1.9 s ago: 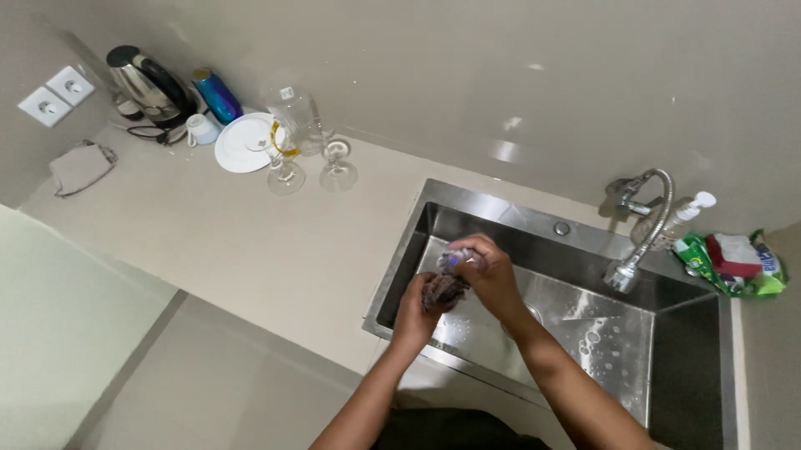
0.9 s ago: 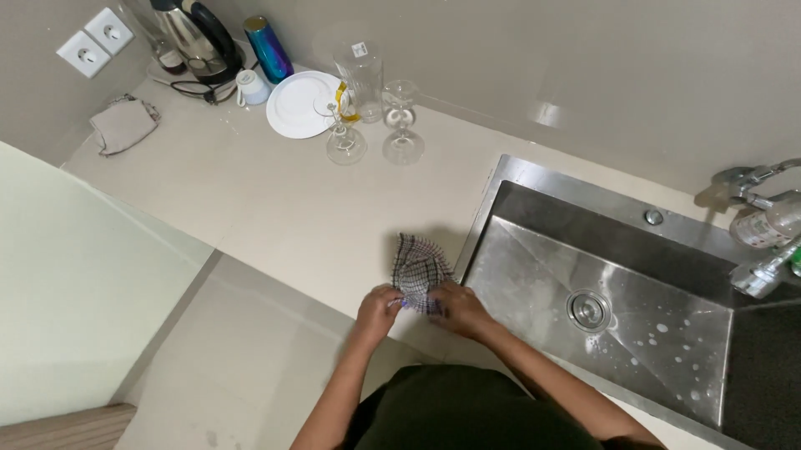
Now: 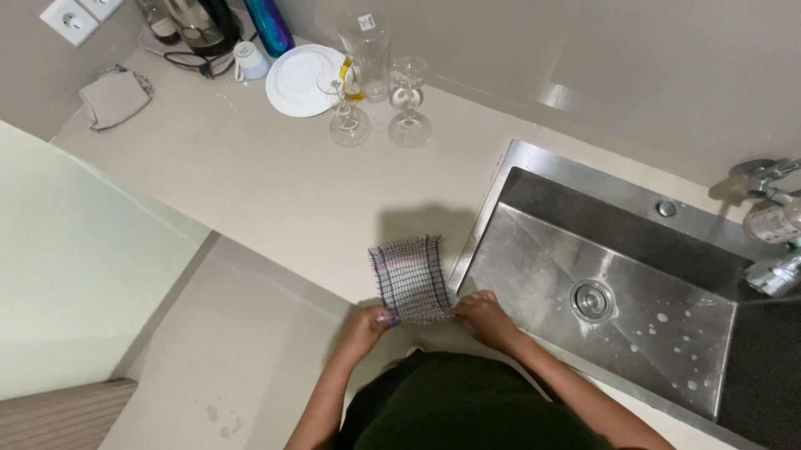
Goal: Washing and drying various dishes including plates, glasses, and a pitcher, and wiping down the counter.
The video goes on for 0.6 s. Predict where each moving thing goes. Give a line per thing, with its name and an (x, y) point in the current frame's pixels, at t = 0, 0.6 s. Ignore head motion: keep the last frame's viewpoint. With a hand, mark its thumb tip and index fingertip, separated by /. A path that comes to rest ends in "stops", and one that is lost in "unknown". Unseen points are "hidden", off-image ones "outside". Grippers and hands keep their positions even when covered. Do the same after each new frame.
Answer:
checkered dish cloth: (412, 279) (407, 259)
left hand: (389, 318)/(390, 312) (401, 294)/(394, 275)
right hand: (460, 315)/(453, 307) (435, 261)/(447, 251)

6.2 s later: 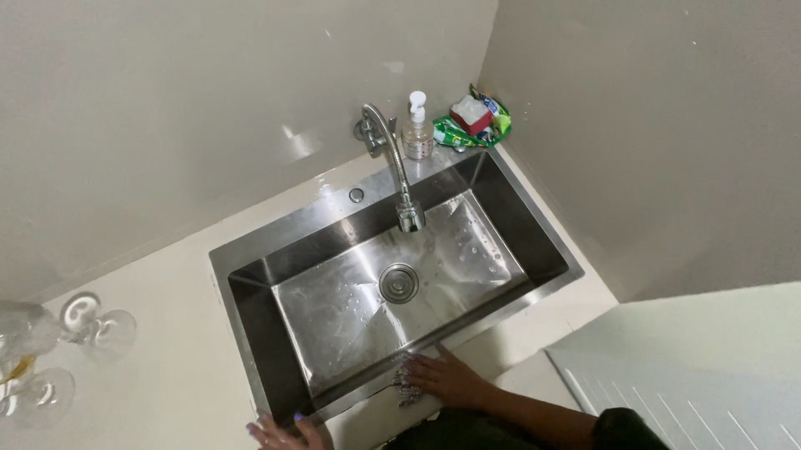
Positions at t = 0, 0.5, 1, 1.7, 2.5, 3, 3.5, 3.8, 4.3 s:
checkered dish cloth: (408, 379) (508, 170) (478, 248) (424, 280) (301, 219) (317, 207) stops
right hand: (433, 383)/(413, 371) (524, 176)/(518, 162) (485, 221)/(477, 206) (421, 274)/(427, 272) (303, 246)/(293, 214) (402, 209)/(395, 195) (390, 142)/(381, 130) (408, 182)/(400, 174) (412, 220)/(402, 219)

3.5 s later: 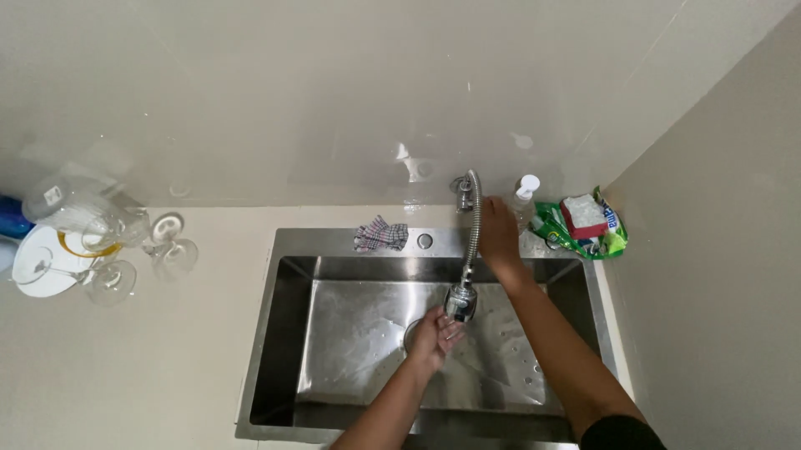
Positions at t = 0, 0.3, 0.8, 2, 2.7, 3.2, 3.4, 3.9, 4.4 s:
checkered dish cloth: (380, 235) (380, 235) (380, 235) (385, 242) (422, 340) (315, 273) (379, 290) (380, 401) (341, 360)
left hand: (438, 312)/(444, 315) (443, 302)/(453, 306) (469, 284)/(462, 273) (395, 262)/(399, 248) (371, 385)/(371, 372) outside outside (354, 409)/(350, 387) (308, 369)/(309, 363)
right hand: (485, 219)/(482, 202) (481, 263)/(477, 251) (463, 300)/(454, 292) (488, 341)/(482, 333) (403, 334)/(405, 342) (285, 272)/(321, 289) (367, 284)/(380, 295) (378, 396)/(374, 379) (364, 358)/(359, 346)

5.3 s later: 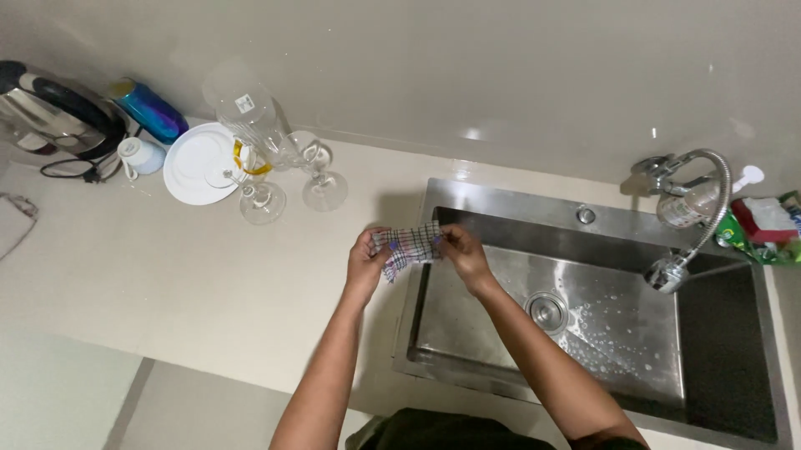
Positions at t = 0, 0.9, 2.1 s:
checkered dish cloth: (408, 246) (406, 280) (533, 204)
left hand: (391, 248)/(390, 230) (391, 282)/(384, 270) (520, 223)/(522, 201)
right hand: (437, 243)/(433, 236) (422, 281)/(429, 278) (533, 226)/(549, 205)

